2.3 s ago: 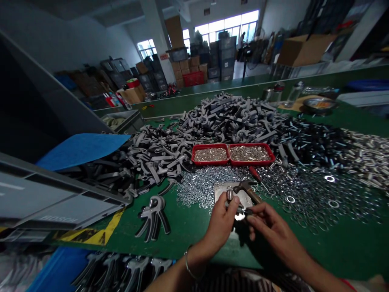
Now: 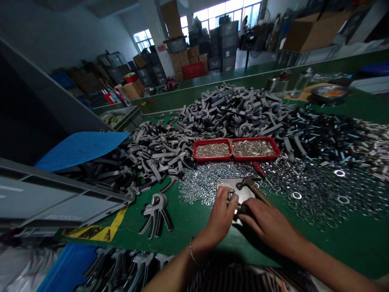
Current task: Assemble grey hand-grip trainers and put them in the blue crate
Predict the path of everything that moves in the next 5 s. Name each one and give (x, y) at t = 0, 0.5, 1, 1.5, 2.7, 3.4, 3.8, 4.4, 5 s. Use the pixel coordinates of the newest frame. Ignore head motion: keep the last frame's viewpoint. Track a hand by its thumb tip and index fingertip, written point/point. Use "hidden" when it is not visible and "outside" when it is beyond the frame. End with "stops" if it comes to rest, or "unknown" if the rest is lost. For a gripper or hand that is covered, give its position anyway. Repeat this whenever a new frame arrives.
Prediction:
wooden-handled claw hammer: (258, 193) (258, 193) (269, 188) hidden (275, 201) (290, 210) stops
grey hand-grip trainer, short handle with spring: (235, 203) (242, 201) (239, 197) (233, 197) (239, 195) (235, 196) (237, 188) (256, 202) (255, 247)
left hand: (236, 198)/(238, 199) (242, 203)/(243, 202) (252, 184)/(251, 177) (241, 148)/(242, 150) (246, 204)/(241, 184) (231, 174)/(225, 152) (222, 131)/(220, 132) (206, 129)/(207, 127) (250, 262)/(251, 242)
right hand: (241, 213)/(244, 221) (252, 211)/(250, 217) (272, 197)/(271, 196) unknown

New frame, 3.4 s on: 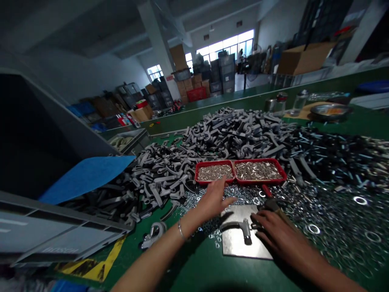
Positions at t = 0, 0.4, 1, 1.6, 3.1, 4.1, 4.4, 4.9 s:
grey hand-grip trainer, short handle with spring: (242, 227) (243, 219) (266, 237) outside outside (242, 238) stops
long grey hooked grip handle: hidden hidden hidden outside (266, 273) (233, 223) (233, 223) (240, 220)
left hand: (234, 202)/(227, 177) (224, 153)/(222, 153) (207, 153)/(208, 150) outside unknown
right hand: (262, 231)/(255, 221) (259, 222)/(254, 215) (277, 219)/(270, 216) (268, 262)/(271, 273) (265, 285)/(255, 277) unknown

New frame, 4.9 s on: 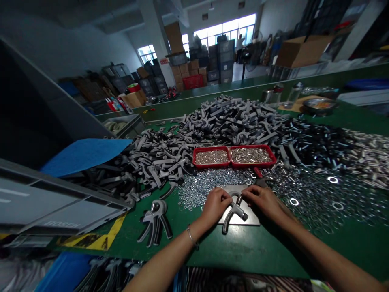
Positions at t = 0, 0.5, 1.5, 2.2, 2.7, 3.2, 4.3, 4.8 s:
wooden-handled claw hammer: (289, 214) (281, 214) (256, 212) (268, 200) stops
red-handled screwdriver: (258, 174) (258, 174) (258, 174) (255, 175) (244, 182) (234, 187) (232, 187) (256, 170)
grey hand-grip trainer, short handle with spring: (235, 211) (237, 211) (233, 211) (226, 205) stops
long grey hooked grip handle: (233, 197) (235, 198) (230, 197) (239, 207) (240, 210) (242, 216) (242, 216) (240, 207)
left hand: (231, 198)/(230, 201) (235, 208)/(233, 207) (233, 215)/(224, 190) (226, 207)/(225, 198) (231, 208)/(226, 198) (231, 208)/(226, 199) (231, 208)/(226, 199) (223, 183)/(221, 178)
right hand: (242, 190)/(244, 196) (246, 196)/(245, 196) (260, 217)/(259, 219) (258, 178)/(263, 181) (236, 184)/(238, 186) (229, 188)/(231, 190) (228, 194)/(230, 194) (256, 171)/(259, 170)

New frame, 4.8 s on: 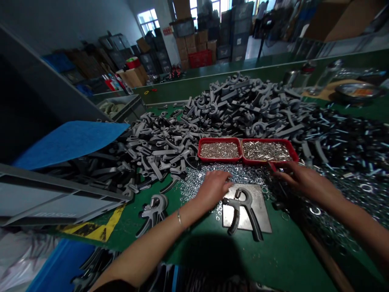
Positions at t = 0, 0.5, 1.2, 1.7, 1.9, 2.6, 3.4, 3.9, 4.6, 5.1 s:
red-handled screwdriver: (275, 171) hidden hidden (272, 181) stops
long grey hooked grip handle: (250, 212) (250, 212) (251, 214) (252, 215) (252, 216) (252, 220) (250, 217) (251, 216) (254, 215) (255, 215)
left hand: (233, 183)/(231, 177) (211, 151)/(211, 151) (240, 203)/(237, 204) (236, 212)/(243, 203) (231, 192)/(237, 190) (210, 149)/(211, 149) (214, 150)/(215, 150) (230, 196)/(231, 196) (245, 202)/(242, 202) (243, 207)/(245, 205)
right hand: (275, 172)/(276, 171) (229, 153)/(229, 153) (223, 149)/(226, 147) (256, 195)/(257, 197) (253, 206)/(255, 210) (243, 205)/(241, 207) (255, 201)/(256, 204) (256, 197)/(258, 199) (275, 217)/(274, 223) (274, 224)/(272, 228)

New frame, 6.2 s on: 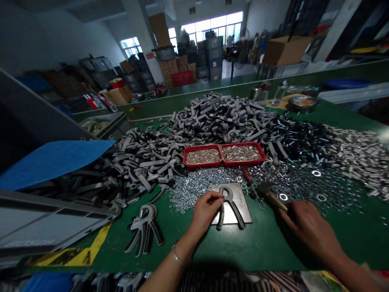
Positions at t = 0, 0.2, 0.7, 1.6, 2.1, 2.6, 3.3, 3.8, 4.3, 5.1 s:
wooden-handled claw hammer: (282, 208) (292, 193) (242, 204) (262, 202) (260, 197) (253, 189) (244, 201) (249, 186) (256, 197) (269, 215)
grey hand-grip trainer, short handle with spring: (222, 205) (220, 204) (218, 207) (221, 205) (222, 205) (221, 205) (220, 205) (220, 208) (139, 225) (139, 225)
long grey hooked grip handle: (235, 207) (234, 207) (233, 209) (235, 207) (236, 206) (235, 207) (235, 209) (233, 210) (151, 224) (151, 224)
left hand: (223, 199)/(222, 198) (213, 198)/(212, 195) (206, 193)/(207, 194) (220, 183)/(222, 187) (220, 184)/(220, 187) (220, 187)/(220, 184) (215, 199)/(215, 200) (213, 204)/(211, 203) (135, 209)/(138, 201) (147, 177)/(148, 176)
right hand: (283, 210)/(292, 217) (288, 203)/(289, 198) (246, 210)/(236, 198) (259, 206)/(255, 200) (263, 201)/(255, 196) (258, 194)/(249, 187) (252, 205)/(243, 198) (250, 187)/(244, 190) unknown

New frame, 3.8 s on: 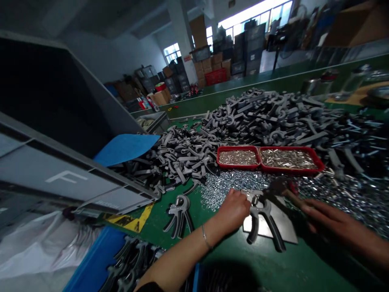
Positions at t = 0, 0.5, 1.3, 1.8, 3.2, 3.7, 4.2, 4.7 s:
wooden-handled claw hammer: (295, 200) (305, 214) (324, 242) stops
grey hand-grip trainer, short handle with spring: (254, 217) (175, 213) stops
long grey hooked grip handle: (271, 223) (185, 215) stops
short grey grip handle: hidden hidden (188, 169) (226, 212) (252, 224) (254, 224) (256, 209) (277, 235)
small steel spring: hidden hidden hidden hidden (269, 234) (270, 225) (292, 208) (282, 224)
left hand: (247, 210)/(244, 209) (173, 198)/(174, 192) (186, 172)/(186, 171) (223, 216)/(228, 214) (265, 227)/(260, 227) (268, 226)/(264, 226) (263, 216)/(257, 202) (290, 245)/(282, 229)

